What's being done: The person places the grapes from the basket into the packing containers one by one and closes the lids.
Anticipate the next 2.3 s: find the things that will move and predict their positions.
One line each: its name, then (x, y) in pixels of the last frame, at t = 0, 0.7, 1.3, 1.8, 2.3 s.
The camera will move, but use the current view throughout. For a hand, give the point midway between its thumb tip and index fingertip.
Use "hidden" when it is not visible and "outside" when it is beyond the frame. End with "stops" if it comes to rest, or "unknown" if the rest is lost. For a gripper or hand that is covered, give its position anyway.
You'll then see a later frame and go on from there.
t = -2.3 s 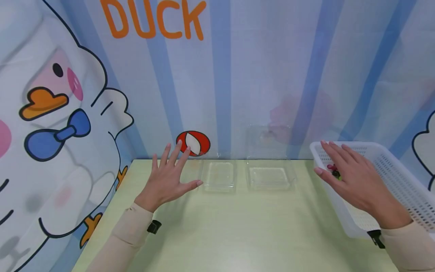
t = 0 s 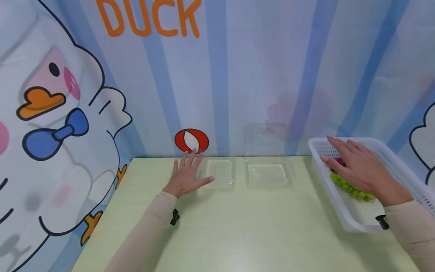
right hand: (316, 148) (319, 147) (323, 148) (328, 149) (332, 154)

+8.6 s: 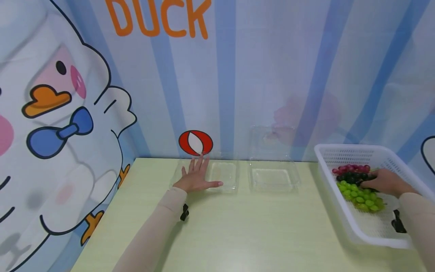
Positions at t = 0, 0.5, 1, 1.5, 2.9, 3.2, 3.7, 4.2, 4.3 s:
bunch of black grapes: (355, 178) (358, 176) (360, 172) (362, 168) (352, 156) (348, 154) (343, 154) (334, 154) (332, 154)
right hand: (352, 178) (352, 172) (354, 170) (357, 165) (346, 154) (341, 152) (335, 152) (327, 151) (325, 152)

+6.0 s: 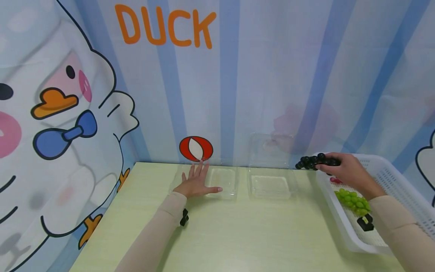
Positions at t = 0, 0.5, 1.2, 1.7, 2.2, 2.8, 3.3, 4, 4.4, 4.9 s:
bunch of black grapes: (317, 162) (314, 162) (307, 161) (301, 161) (297, 161) (288, 160) (279, 161) (266, 163) (256, 165) (246, 166)
right hand: (311, 159) (307, 158) (302, 158) (296, 158) (291, 158) (283, 157) (275, 158) (263, 160) (253, 162) (244, 164)

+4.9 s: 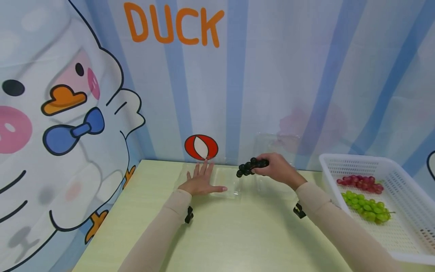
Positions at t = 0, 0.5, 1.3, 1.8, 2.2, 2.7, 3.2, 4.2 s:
bunch of black grapes: (251, 166) (240, 169) (229, 173) (224, 176) (223, 176) stops
right hand: (250, 163) (238, 166) (228, 171) (224, 173) stops

